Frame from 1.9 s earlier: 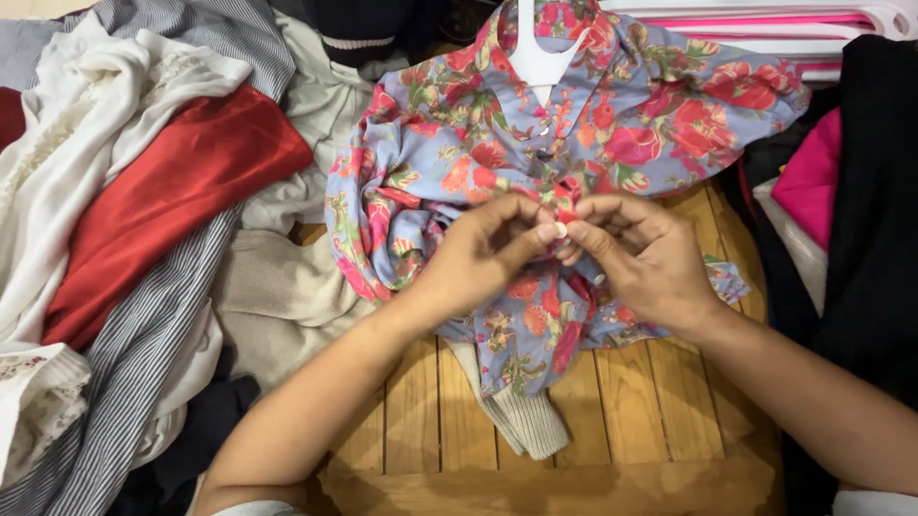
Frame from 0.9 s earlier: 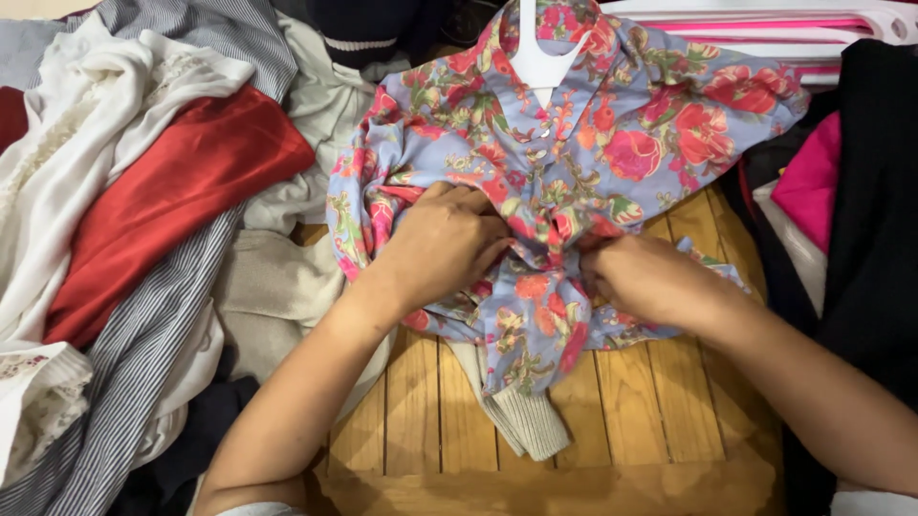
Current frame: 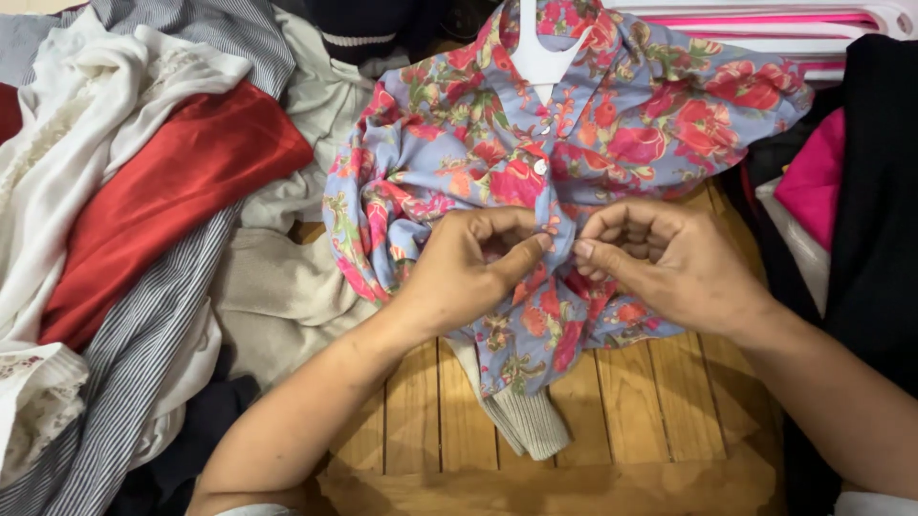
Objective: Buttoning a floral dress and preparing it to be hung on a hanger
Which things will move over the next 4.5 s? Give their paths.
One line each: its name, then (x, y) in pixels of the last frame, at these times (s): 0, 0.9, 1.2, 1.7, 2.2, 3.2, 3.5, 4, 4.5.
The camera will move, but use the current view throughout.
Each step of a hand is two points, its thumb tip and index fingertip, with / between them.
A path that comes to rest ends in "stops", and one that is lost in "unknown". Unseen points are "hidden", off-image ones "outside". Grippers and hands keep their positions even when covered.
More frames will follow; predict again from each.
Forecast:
left hand: (552, 239)/(562, 250) (527, 252)/(567, 186) (530, 262)/(584, 196) (559, 235)/(553, 222) (559, 235)/(557, 230) (446, 138)/(448, 117) (559, 241)/(541, 226) (506, 227)/(524, 194) (474, 241)/(508, 179)
right hand: (580, 257)/(579, 248) (572, 256)/(572, 250) (573, 247)/(571, 241) (575, 238)/(571, 230) (578, 233)/(582, 226) (677, 146)/(666, 138) (622, 200)/(605, 171) (587, 222)/(591, 212) (550, 236)/(540, 231)

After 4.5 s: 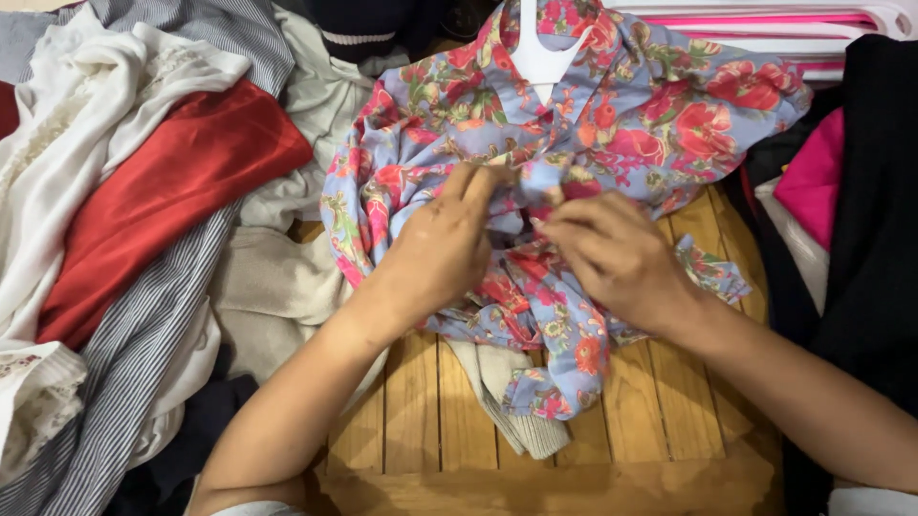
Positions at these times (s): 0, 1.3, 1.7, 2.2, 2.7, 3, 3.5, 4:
blue floral dress: (545, 169) (547, 169) (545, 170) (544, 171) (553, 185) (545, 190) (543, 188) (518, 159)
left hand: (475, 239)/(509, 178) (560, 248)/(562, 228) (563, 243)/(562, 230) (562, 239)/(559, 226) (513, 194)/(512, 203) (447, 210)/(447, 189) (508, 355)/(504, 292) (409, 183)/(426, 175)
right hand: (551, 235)/(541, 230) (582, 244)/(586, 233) (585, 243)/(588, 228) (590, 232)/(597, 224) (644, 164)/(637, 158) (681, 129)/(704, 64) (580, 297)/(566, 249) (586, 263)/(570, 207)

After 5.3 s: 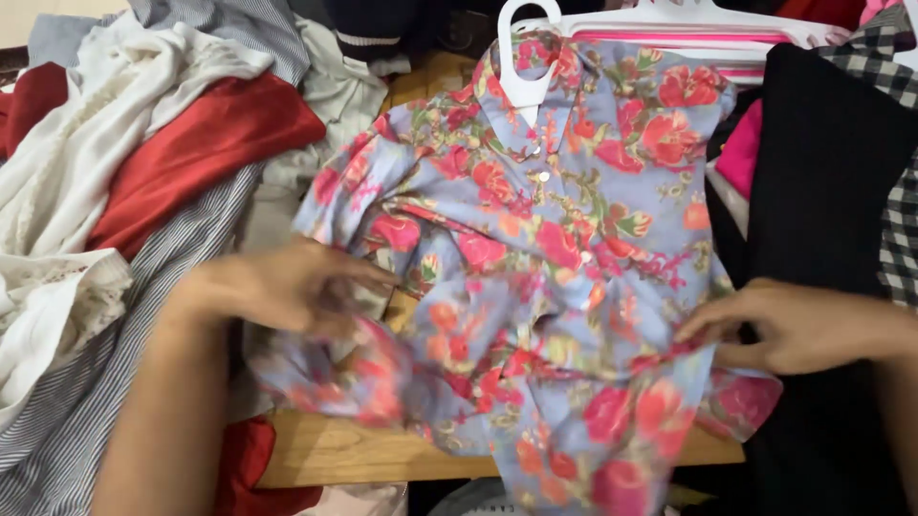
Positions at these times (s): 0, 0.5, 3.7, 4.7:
blue floral dress: (545, 265) (559, 254) (486, 198) (484, 226)
white plastic hanger: (522, 86) (522, 86) outside hidden
left hand: (359, 348)/(411, 286) (449, 126)/(435, 85) (314, 38)/(268, 62) (305, 20)/(254, 53)
right hand: (714, 355)/(678, 346) (721, 113)/(746, 74) (672, 106)/(688, 47) (648, 282)/(668, 263)

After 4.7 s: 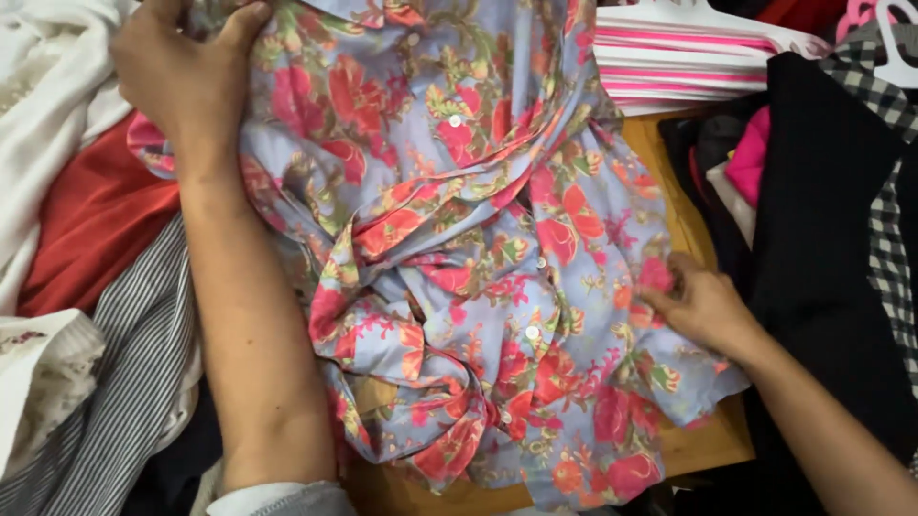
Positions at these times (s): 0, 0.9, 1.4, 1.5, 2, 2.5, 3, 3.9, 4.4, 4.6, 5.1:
blue floral dress: (480, 244) (604, 233) outside outside (869, 307) (883, 302) outside outside outside outside outside
left hand: (267, 4)/(204, 42) outside (855, 46)/(808, 45) (888, 59)/(831, 60) (874, 55)/(822, 60) (853, 69)/(833, 27) (673, 230)/(662, 204) outside (901, 105)/(878, 101) (729, 39)/(740, 38) (910, 69)/outside
right hand: (639, 293)/(654, 272) (865, 342)/(913, 332) unknown

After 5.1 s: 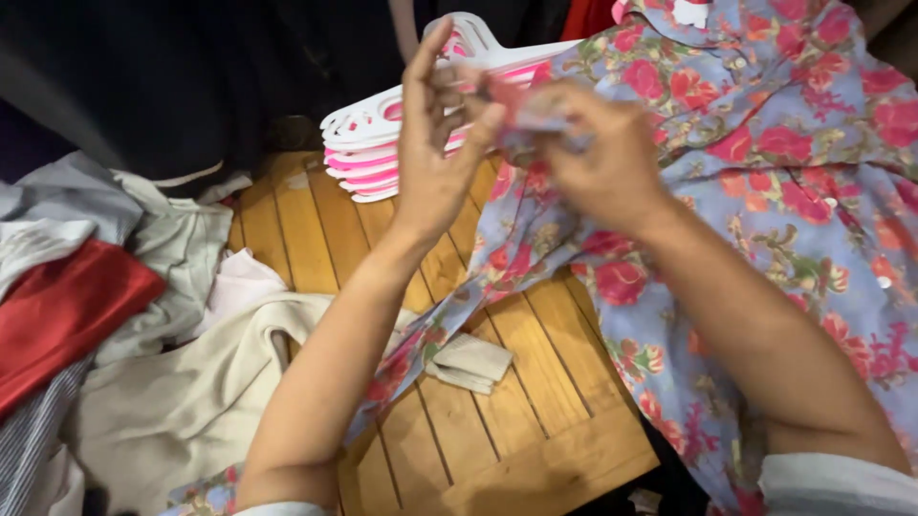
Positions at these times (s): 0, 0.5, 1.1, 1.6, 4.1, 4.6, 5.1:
blue floral dress: (724, 229) (730, 258) (718, 244) (685, 209) (720, 239) (764, 238) (754, 260)
left hand: (501, 111)/(442, 28) (708, 122)/(695, 141) (676, 152)/(682, 141) (476, 298)/(464, 285) (599, 241)/(578, 234) (690, 115)/(687, 86) (766, 190)/(773, 155)
right hand: (546, 130)/(524, 111) outside (890, 101)/(914, 81) (513, 267)/(500, 244) unknown

